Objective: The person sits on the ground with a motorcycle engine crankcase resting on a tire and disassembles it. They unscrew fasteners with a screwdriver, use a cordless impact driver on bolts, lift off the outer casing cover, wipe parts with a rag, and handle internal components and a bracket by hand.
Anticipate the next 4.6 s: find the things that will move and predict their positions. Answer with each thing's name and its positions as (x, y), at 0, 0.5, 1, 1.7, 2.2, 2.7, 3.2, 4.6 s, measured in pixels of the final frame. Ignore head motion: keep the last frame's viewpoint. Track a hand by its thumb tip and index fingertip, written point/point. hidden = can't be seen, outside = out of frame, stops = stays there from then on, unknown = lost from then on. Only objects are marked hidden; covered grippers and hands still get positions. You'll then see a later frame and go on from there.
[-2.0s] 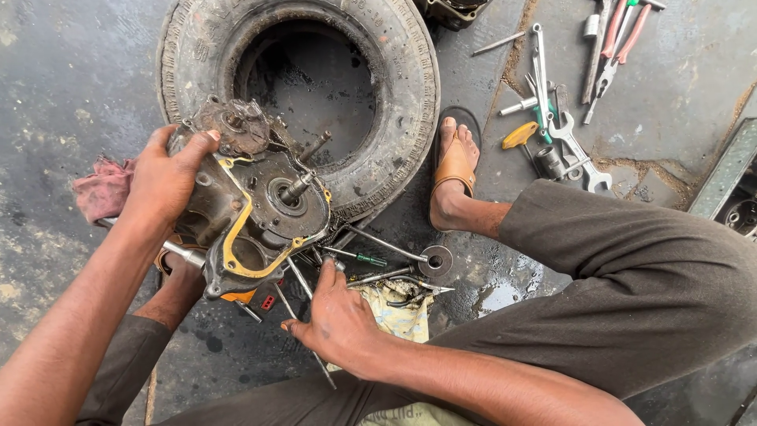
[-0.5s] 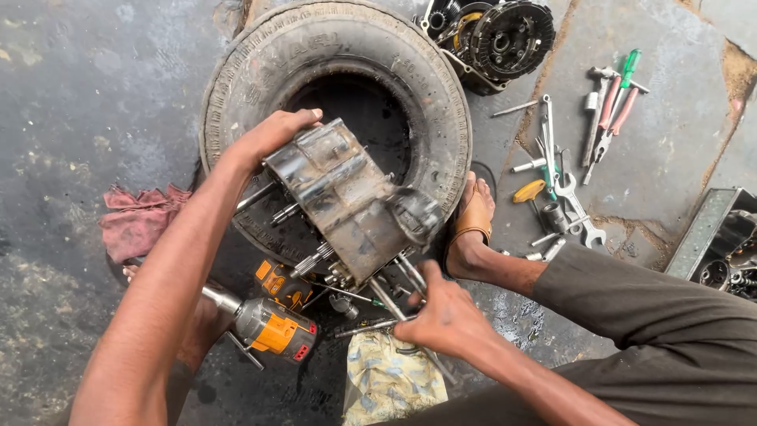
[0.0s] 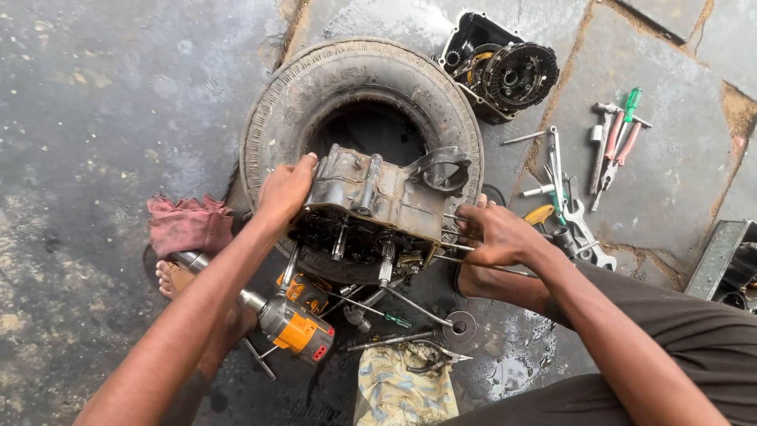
engine crankcase: (376, 211) (380, 201) (365, 187) (335, 177) (345, 213) stops
red rag: (187, 225) (187, 225) (187, 225) (187, 225) (207, 220) (173, 237) (244, 242) (167, 248)
left hand: (309, 161)/(308, 190) (308, 177)/(297, 177) (284, 162)/(290, 188) (246, 147)/(243, 173) (196, 220)/(188, 220) (60, 148)/(150, 195) (115, 292)/(257, 216) (138, 187)/(182, 224)
right hand: (474, 252)/(474, 232) (478, 196)/(455, 183) (460, 160)/(447, 162) (434, 153)/(420, 154) (453, 152)/(436, 143) (320, 261)/(304, 223) (298, 144)/(255, 162) (189, 272)/(165, 247)

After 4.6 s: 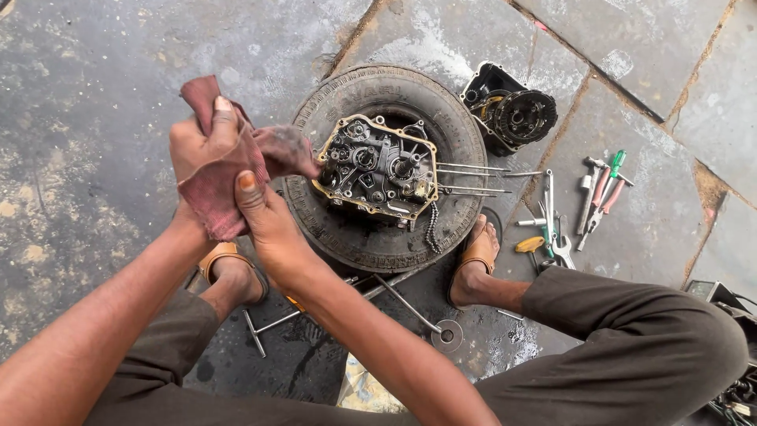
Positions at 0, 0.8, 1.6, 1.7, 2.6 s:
red rag: (227, 166) hidden hidden hidden (199, 174)
yellow T-handle hex driver: (530, 244) (530, 244) (530, 244) (530, 244) (581, 179)
left hand: (226, 102)/(247, 145) (251, 158)/(212, 132) (275, 180)/(264, 158) (273, 181)/(255, 173) (306, 208)/(283, 145)
right hand: (250, 179)/(219, 172) (426, 221)/(423, 222) (445, 282)/(454, 277) (488, 240)/(493, 247) (563, 185)/(568, 189)

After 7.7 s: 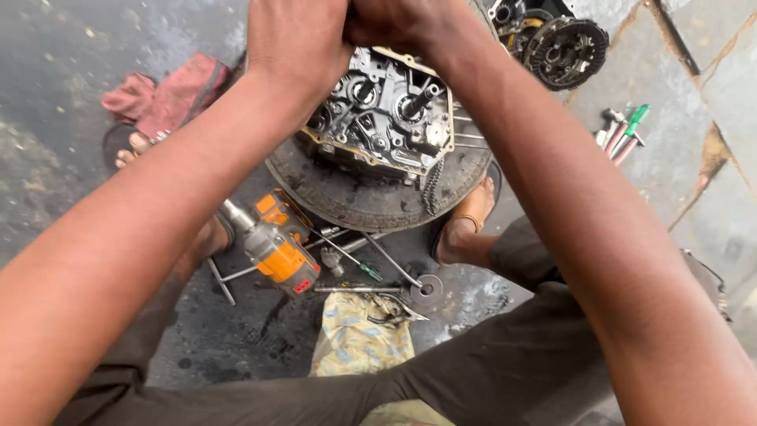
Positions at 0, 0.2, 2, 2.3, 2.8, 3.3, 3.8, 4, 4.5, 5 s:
yellow T-handle hex driver: hidden (328, 2) outside (351, 1) outside (364, 5) outside outside outside (345, 13)

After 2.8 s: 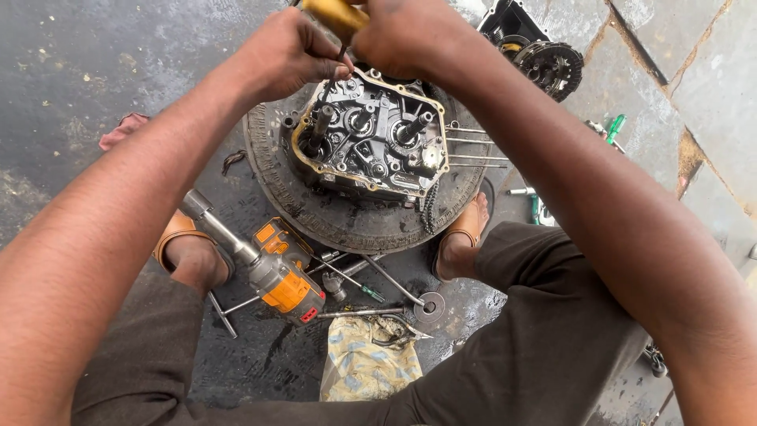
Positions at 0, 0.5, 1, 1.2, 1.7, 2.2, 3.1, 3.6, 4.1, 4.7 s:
yellow T-handle hex driver: (336, 14) (359, 43) (342, 37) (342, 38) (343, 21) (342, 51) (343, 48) (337, 59) (354, 44) (357, 42)
right hand: (362, 42)/(349, 21) (350, 39)/(375, 36) (339, 6)/(365, 19) (349, 6)/(365, 23) (343, 50)/(365, 40) (341, 8)/(366, 31) (343, 15)/(361, 42) (330, 62)/(323, 64) unknown

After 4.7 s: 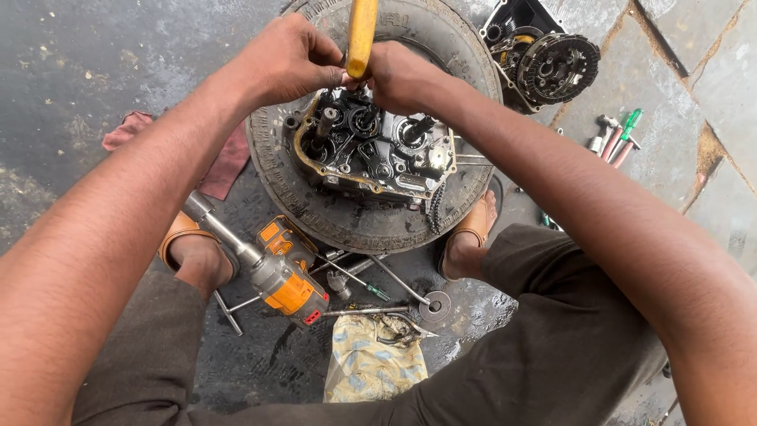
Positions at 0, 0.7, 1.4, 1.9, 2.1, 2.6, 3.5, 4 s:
engine crankcase: (374, 142) (374, 142) (374, 142) (374, 142) (382, 137) (383, 132) (381, 115) (380, 144)
yellow T-handle hex driver: (361, 35) (364, 34) (246, 20) (209, 93) stops
left hand: (348, 82)/(344, 68) (347, 80)/(348, 71) (231, 84)/(224, 77) (298, 83)/(328, 71) (319, 109)/(358, 92) (340, 163)/(351, 90) (320, 144)/(331, 51) (176, 159)/(203, 105)
right hand: (371, 86)/(353, 83) (389, 75)/(363, 75) (479, 67)/(458, 69) (509, 134)/(516, 127) (516, 153)/(517, 146) (588, 145)/(585, 139) (350, 283)/(344, 255) (281, 279)/(276, 259)

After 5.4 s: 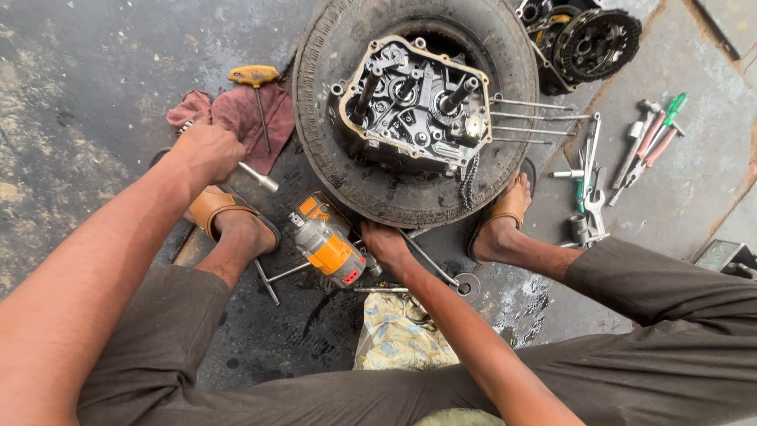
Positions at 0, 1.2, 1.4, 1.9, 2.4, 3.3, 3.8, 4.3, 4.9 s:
orange cordless impact driver: (329, 252) (329, 252) (329, 252) (329, 252) (329, 252) (329, 252) (388, 232) (645, 271) (647, 284)
chrome socket extension bar: (246, 169) (387, 209) (426, 212) (416, 231) (417, 259) (342, 126) (350, 151) (442, 201) (466, 221)
large dark steel socket: (189, 128) (277, 195) (299, 212) (299, 212) (299, 212) (299, 212) (299, 212) hidden hidden
small chrome socket: hidden (359, 231) (376, 212) (354, 213) hidden hidden (229, 111) hidden hidden
left hand: (222, 163)/(222, 161) (308, 179)/(290, 165) (362, 230)/(345, 204) (353, 219)/(342, 206) (351, 228)/(344, 224) (316, 144)/(312, 139) (323, 145)/(318, 136) (404, 195)/(395, 189) (422, 204)/(405, 204)
right hand: (375, 238)/(367, 222) (365, 203)/(360, 230) (403, 194)/(388, 215) (413, 250)/(401, 235) (427, 272)/(413, 243) (371, 234)/(357, 214) (391, 261)/(385, 245) (545, 292)/(514, 265) (544, 321)/(515, 293)

